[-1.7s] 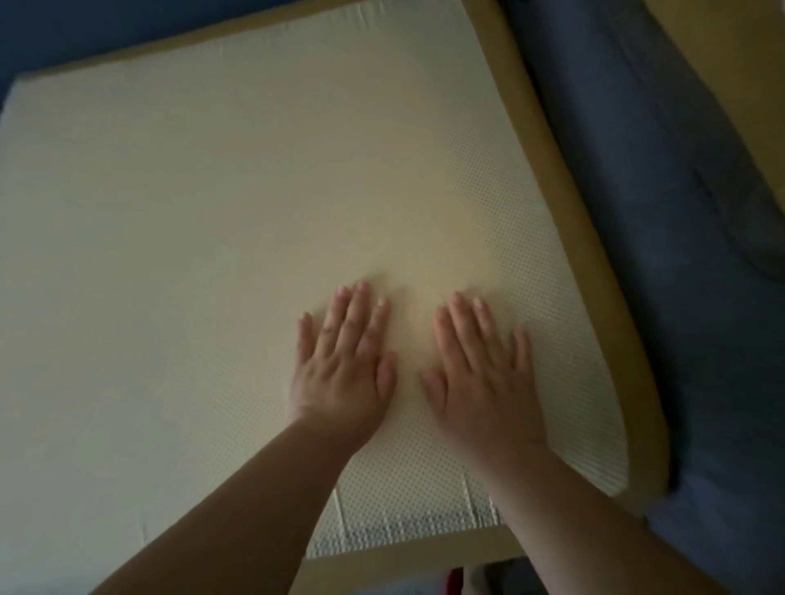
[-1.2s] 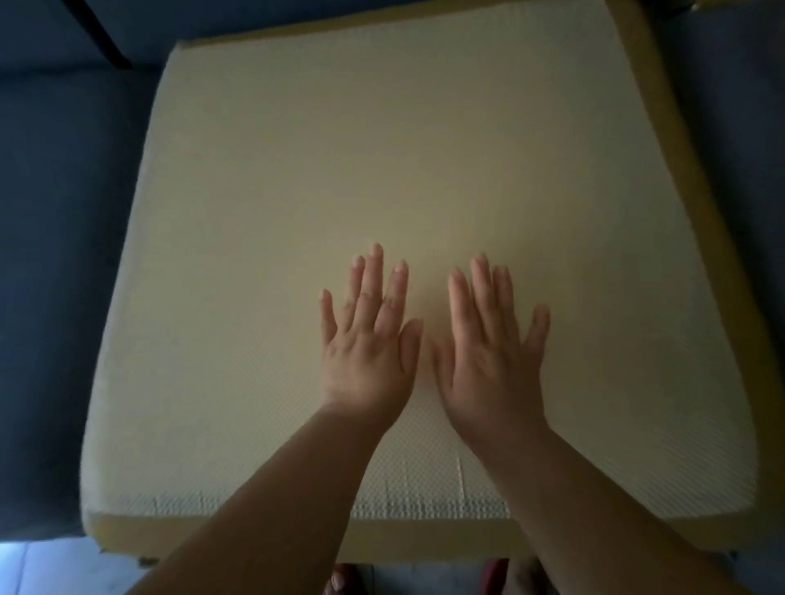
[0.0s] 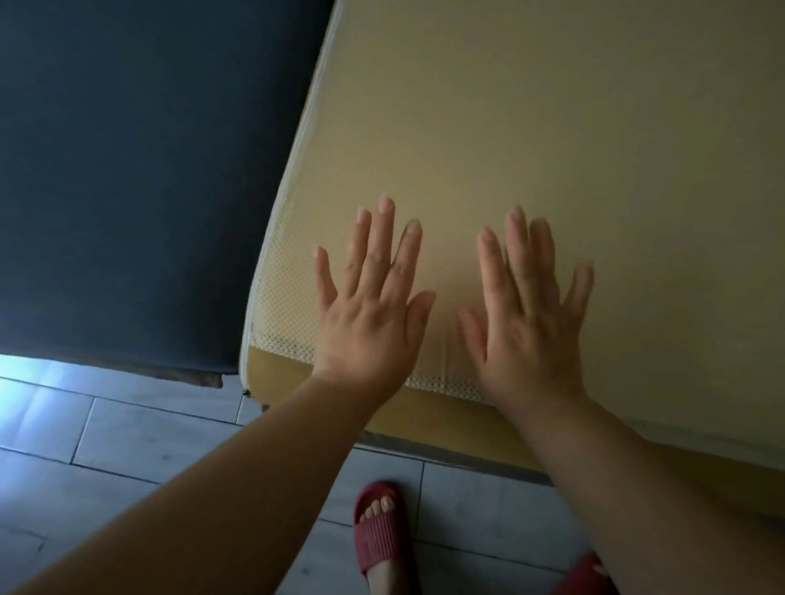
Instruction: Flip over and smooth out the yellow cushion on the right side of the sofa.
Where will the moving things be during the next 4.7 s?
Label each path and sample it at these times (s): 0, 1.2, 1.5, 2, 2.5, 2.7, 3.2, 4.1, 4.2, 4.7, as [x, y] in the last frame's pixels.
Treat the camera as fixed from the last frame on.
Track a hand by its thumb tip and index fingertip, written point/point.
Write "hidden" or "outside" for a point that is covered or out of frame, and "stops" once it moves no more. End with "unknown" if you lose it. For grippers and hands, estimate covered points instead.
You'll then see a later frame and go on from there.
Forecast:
yellow seat cushion with cream underside: [564, 135] [564, 135] [564, 135] [564, 135] [564, 135] [585, 201] [548, 224] [706, 168] outside outside
left hand: [423, 292]/[409, 229] outside outside [747, 417]/[743, 366] [503, 493]/[511, 454] [495, 508]/[508, 451] [501, 498]/[509, 446] unknown
right hand: [462, 309]/[485, 240] outside outside [778, 443]/outside [567, 506]/[597, 468] [564, 494]/[595, 465] [570, 466]/[573, 464] unknown

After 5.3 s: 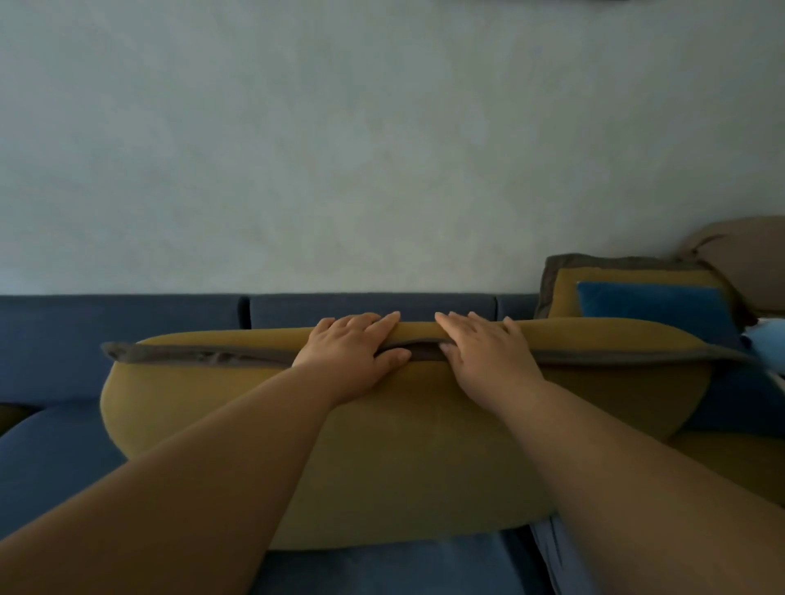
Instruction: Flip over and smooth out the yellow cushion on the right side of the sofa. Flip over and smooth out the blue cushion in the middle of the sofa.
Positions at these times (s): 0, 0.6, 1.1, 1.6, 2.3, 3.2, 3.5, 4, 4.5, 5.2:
yellow seat cushion with cream underside: [411, 436] [410, 388] [405, 407] [417, 479] [404, 475] [384, 425] [390, 443] [395, 484] [384, 504] [384, 504]
left hand: [408, 347]/[397, 307] [392, 281]/[383, 261] [390, 309]/[382, 278] [394, 382]/[398, 359] [392, 305]/[371, 326] [364, 331]/[361, 343] [375, 352]/[371, 362] [380, 411]/[371, 402] [381, 414]/[372, 404] [375, 387]/[359, 369]
right hand: [441, 335]/[438, 307] [420, 276]/[417, 264] [420, 298]/[418, 279] [454, 385]/[458, 375] [437, 305]/[461, 317] [395, 328]/[399, 337] [396, 354]/[402, 362] [387, 411]/[395, 398] [387, 413]/[396, 401] [385, 383]/[386, 365]

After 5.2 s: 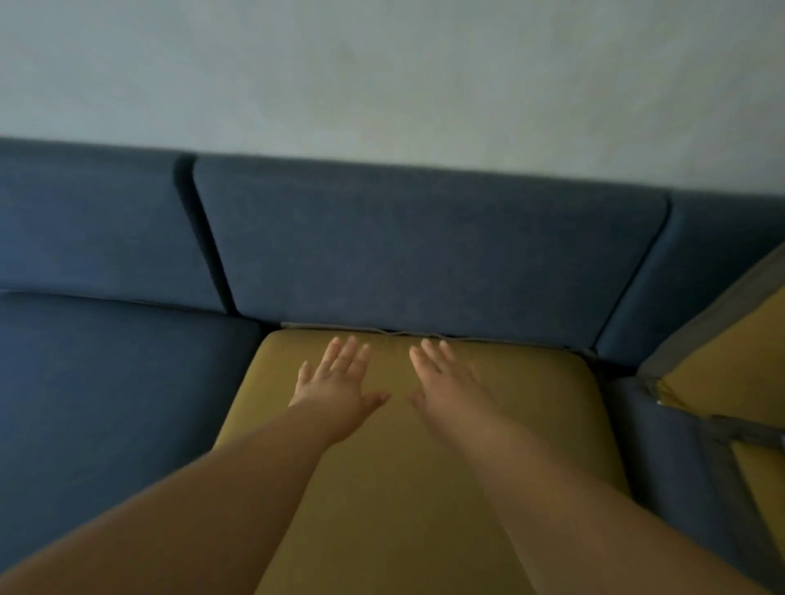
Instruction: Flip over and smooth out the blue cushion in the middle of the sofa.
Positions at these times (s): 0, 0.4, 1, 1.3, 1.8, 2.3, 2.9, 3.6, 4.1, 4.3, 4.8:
left hand: [387, 384]/[365, 335] [240, 409]/[208, 314] unknown
right hand: [407, 384]/[416, 337] [273, 407]/[286, 310] unknown

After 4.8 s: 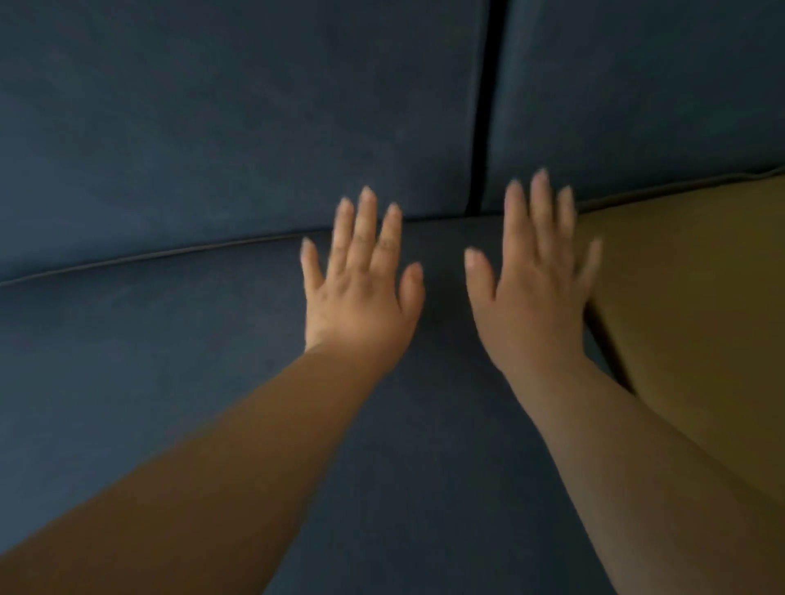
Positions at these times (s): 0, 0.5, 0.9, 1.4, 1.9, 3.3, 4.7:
left hand: [413, 266]/[392, 206] [444, 308]/[425, 254] [442, 308]/[428, 256] [430, 393]/[404, 312] [318, 440]/[301, 365] outside outside
right hand: [473, 257]/[512, 197] [474, 301]/[501, 253] [474, 303]/[505, 251] [465, 384]/[511, 308] [354, 446]/[380, 373] outside outside

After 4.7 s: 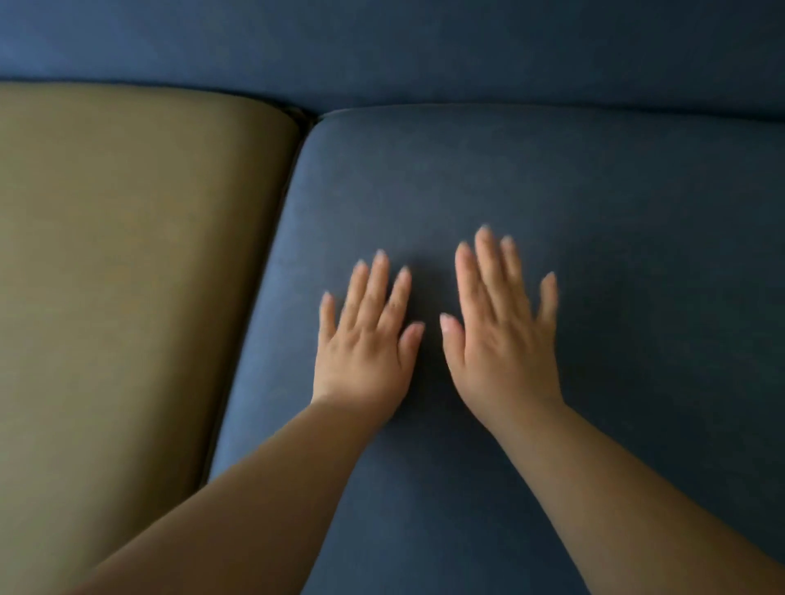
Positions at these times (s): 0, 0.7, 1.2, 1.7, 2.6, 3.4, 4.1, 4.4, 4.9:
left hand: [416, 319]/[403, 262] [582, 346]/[554, 289] outside/[774, 325] outside [767, 497]/[714, 413] [442, 439]/[417, 363] [310, 459]/[289, 396] [311, 452]/[287, 394] outside/[356, 515]
right hand: [452, 319]/[466, 259] [619, 359]/[642, 307] outside outside outside [468, 446]/[482, 377] [359, 466]/[375, 397] [356, 466]/[371, 397] outside/[441, 534]

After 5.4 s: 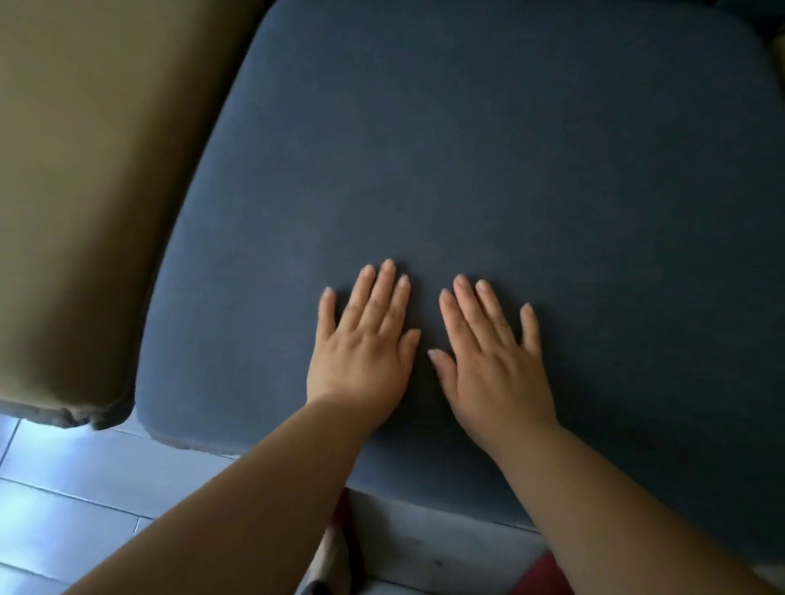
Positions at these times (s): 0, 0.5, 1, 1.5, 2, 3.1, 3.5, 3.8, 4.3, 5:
blue seat cushion: [485, 221] [485, 221] [485, 221] [485, 221] [485, 221] [485, 221] [485, 221] [485, 221] [485, 221] [498, 246]
left hand: [412, 323]/[399, 275] [566, 354]/[554, 295] [696, 413]/[675, 345] [686, 412]/[689, 349] [496, 396]/[477, 340] [222, 376]/[210, 320] [240, 375]/[225, 322] [354, 499]/[350, 486] [361, 509]/[363, 477] [357, 498]/[356, 500]
right hand: [435, 345]/[452, 290] [584, 373]/[610, 318] [700, 422]/[723, 373] [756, 430]/outside [575, 435]/[596, 381] [273, 393]/[277, 340] [276, 392]/[274, 333] [420, 502]/[437, 477] [430, 506]/[435, 488] [449, 504]/[448, 527]

